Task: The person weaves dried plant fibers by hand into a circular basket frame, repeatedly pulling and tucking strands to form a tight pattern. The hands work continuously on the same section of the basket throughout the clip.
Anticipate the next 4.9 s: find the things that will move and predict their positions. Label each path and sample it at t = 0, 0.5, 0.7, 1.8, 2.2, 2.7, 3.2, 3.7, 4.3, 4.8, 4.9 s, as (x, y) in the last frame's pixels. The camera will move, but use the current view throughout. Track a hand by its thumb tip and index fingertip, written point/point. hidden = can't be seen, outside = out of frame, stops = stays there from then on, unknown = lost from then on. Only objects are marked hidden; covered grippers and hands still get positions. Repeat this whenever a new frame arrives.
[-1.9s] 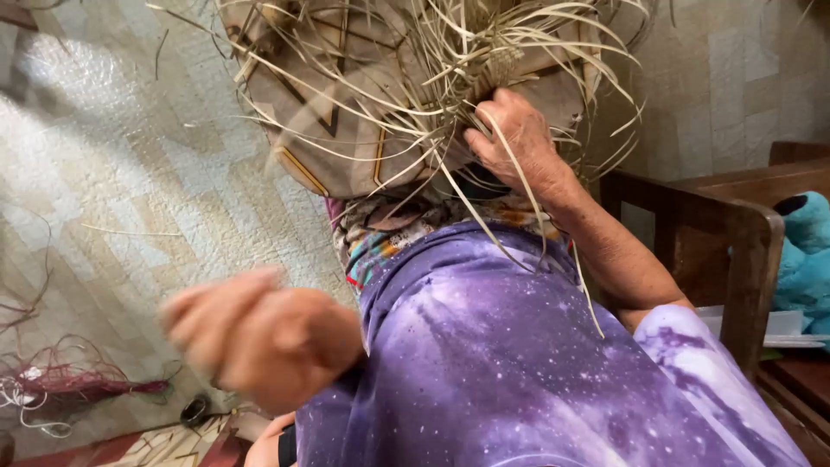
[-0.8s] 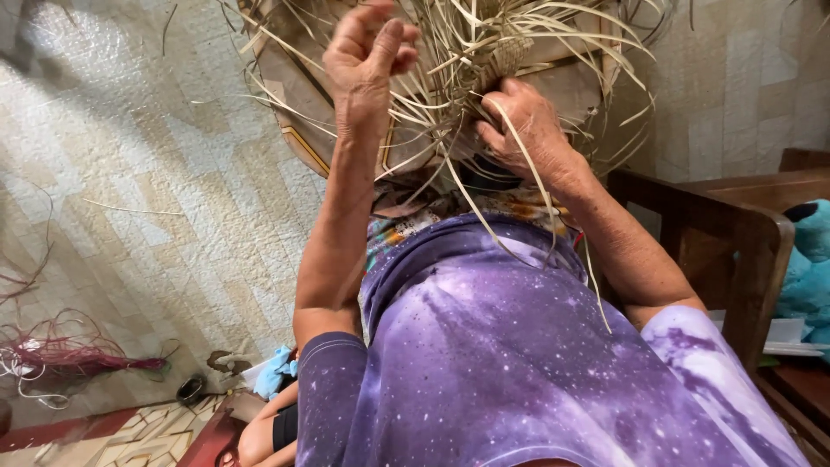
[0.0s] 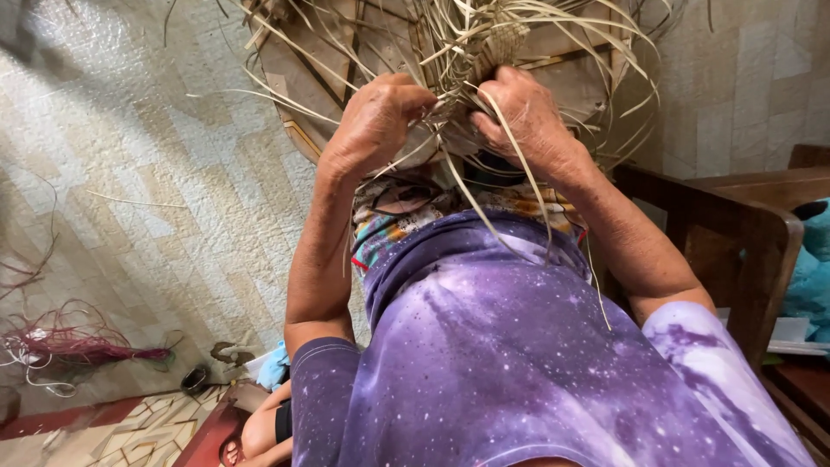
partly woven straw basket with loose strands: (482, 52) (482, 52) (483, 54) (478, 73) (477, 70) (483, 68) (482, 69) (486, 65) (492, 61) (500, 63) (501, 61)
left hand: (417, 110)/(439, 113) (436, 99)/(431, 120) (446, 99)/(430, 120) (443, 115)/(445, 112) (434, 112)/(441, 118) (438, 107)/(441, 118) (442, 109)/(449, 115) (449, 107)/(452, 112) (466, 111)/(468, 109) (461, 108)/(464, 116) (458, 108)/(462, 116)
right hand: (475, 117)/(492, 110) (474, 120)/(490, 111) (473, 121)/(488, 110) (469, 136)/(467, 129) (470, 128)/(475, 120) (477, 124)/(491, 127) (480, 148)/(451, 144) (458, 128)/(458, 125) (487, 114)/(489, 111) (555, 92)/(548, 100) (592, 88)/(587, 111)

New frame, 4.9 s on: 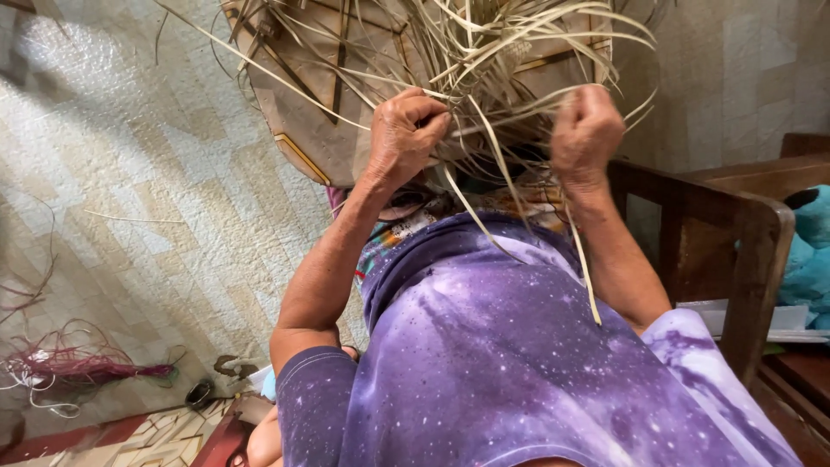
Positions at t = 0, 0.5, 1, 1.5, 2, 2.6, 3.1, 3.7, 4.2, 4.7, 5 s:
partly woven straw basket with loose strands: (485, 67) (489, 67) (473, 62) (461, 58) (465, 53) (471, 56) (473, 61) (484, 72) (486, 76) (482, 76) (476, 74)
left hand: (445, 116)/(449, 124) (446, 120)/(452, 119) (441, 122)/(446, 115) (433, 126)/(439, 123) (425, 103)/(435, 106) (442, 108)/(442, 108) (452, 119)/(458, 116) (453, 118)/(455, 113) (458, 124)/(460, 121) (452, 119)/(452, 117) (461, 120)/(460, 111)
right hand: (575, 90)/(572, 113) (612, 105)/(606, 109) (467, 116)/(467, 99) (428, 119)/(421, 99) (439, 102)/(441, 99) (439, 121)/(447, 115) (460, 104)/(463, 95) (492, 144)/(482, 141) (466, 143)/(472, 137) (481, 136)/(463, 120) (476, 123)/(456, 107)

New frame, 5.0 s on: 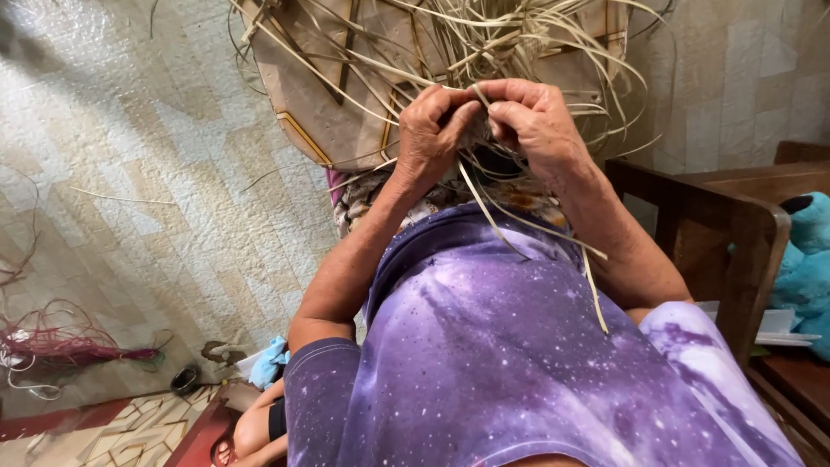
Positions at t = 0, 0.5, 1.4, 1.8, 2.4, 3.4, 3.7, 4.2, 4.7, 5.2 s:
partly woven straw basket with loose strands: (493, 57) (453, 39) (463, 41) (465, 44) (467, 44) (471, 54) (477, 62) (479, 68) (475, 62) (476, 56)
left hand: (475, 105)/(474, 96) (426, 101)/(426, 107) (440, 101)/(440, 99) (444, 91)/(442, 94) (442, 83)/(446, 93) (440, 112)/(442, 105) (441, 115)/(449, 110) (447, 112)/(453, 105) (441, 111)/(441, 114) (448, 112)/(450, 97)
right hand: (490, 108)/(471, 91) (457, 123)/(453, 98) (454, 92)/(438, 81) (454, 104)/(452, 104) (462, 114)/(483, 107) (472, 119)/(479, 114) (447, 146)/(474, 145) (459, 138)/(463, 142) (472, 115)/(448, 100) (453, 100)/(451, 92)

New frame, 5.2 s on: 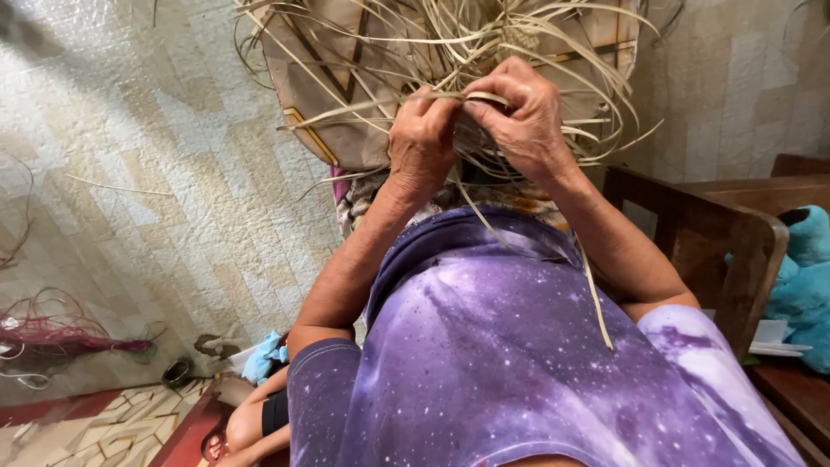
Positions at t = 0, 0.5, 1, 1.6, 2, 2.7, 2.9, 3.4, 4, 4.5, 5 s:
left hand: (459, 112)/(461, 98) (467, 111)/(464, 115) (464, 112)/(463, 119) (471, 112)/(468, 114) (471, 109)/(470, 108) (472, 105)/(474, 102) (471, 103)/(469, 112) (466, 99)/(461, 102) (465, 122)/(469, 106) (457, 100)/(457, 96) (468, 89)/(452, 119)
right hand: (465, 101)/(464, 93) (467, 147)/(470, 142) (503, 124)/(493, 119) (497, 126)/(507, 136) (486, 137)/(485, 140) (514, 122)/(496, 120) (768, 33)/(609, 144) (481, 110)/(474, 86) (476, 108)/(468, 103) (475, 105)/(473, 93) (497, 98)/(511, 40)

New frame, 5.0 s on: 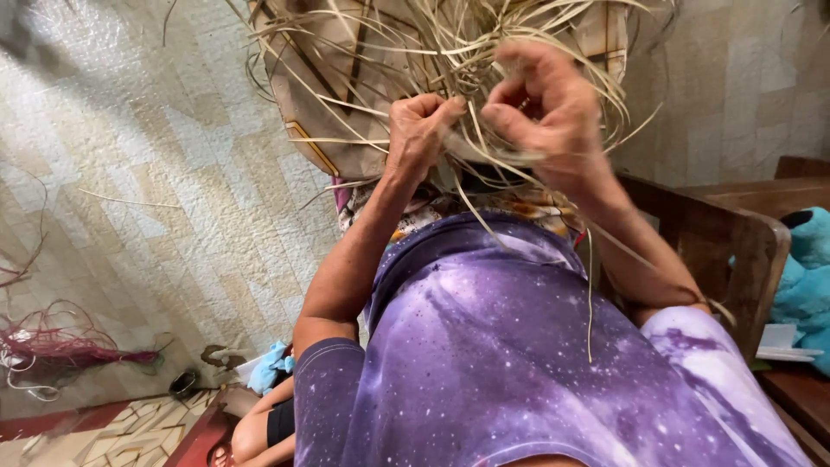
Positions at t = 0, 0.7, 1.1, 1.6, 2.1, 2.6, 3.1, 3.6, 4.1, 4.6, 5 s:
partly woven straw basket with loose strands: (482, 62) (487, 68) (489, 67) (488, 71) (489, 72) (487, 65) (488, 63) (492, 69) (498, 76) (497, 67) (497, 65)
left hand: (461, 99)/(446, 129) (452, 126)/(463, 112) (452, 122)/(442, 119) (453, 107)/(434, 115) (448, 121)/(454, 123) (458, 112)/(466, 122) (467, 115)/(469, 115) (468, 122)/(466, 126) (473, 125)/(470, 118) stops
right hand: (486, 107)/(496, 53) (474, 124)/(480, 121) (478, 120)/(484, 128) (469, 123)/(481, 122) (469, 129)/(465, 117) (465, 114)/(466, 116) (464, 103)/(466, 102) (491, 124)/(481, 120) (477, 148)/(476, 145) (483, 122)/(475, 110) (475, 111)/(483, 112)

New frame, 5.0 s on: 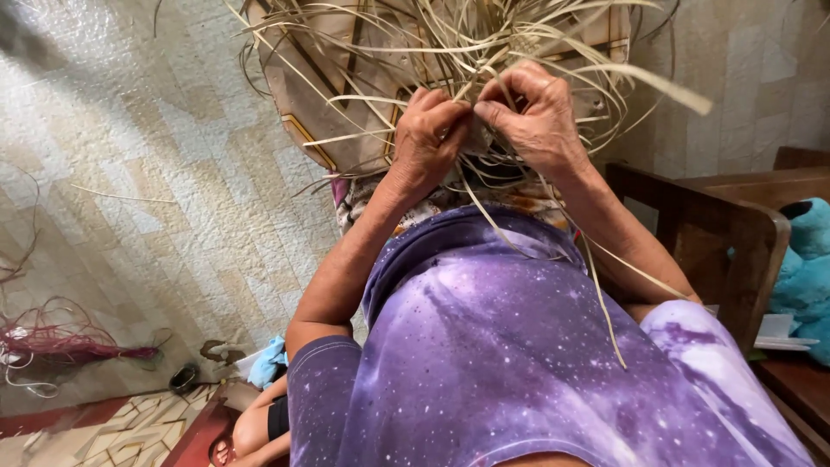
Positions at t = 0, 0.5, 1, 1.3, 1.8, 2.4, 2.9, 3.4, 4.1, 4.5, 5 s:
left hand: (469, 118)/(471, 115) (470, 114)/(466, 121) (474, 113)/(474, 113) (475, 113)/(473, 111) (474, 113)/(472, 113) (480, 120)/(475, 120) (477, 109)/(473, 116) (466, 109)/(464, 112) (488, 110)/(482, 104) (476, 106)/(471, 102) (487, 121)/(487, 103)
right hand: (476, 104)/(484, 106) (499, 108)/(494, 106) (488, 139)/(510, 140) (487, 135)/(495, 132) (488, 134)/(496, 125) (493, 135)/(495, 135) (498, 116)/(482, 105) (535, 127)/(515, 122) (486, 114)/(486, 99) (492, 109)/(484, 94) (496, 108)/(493, 92)

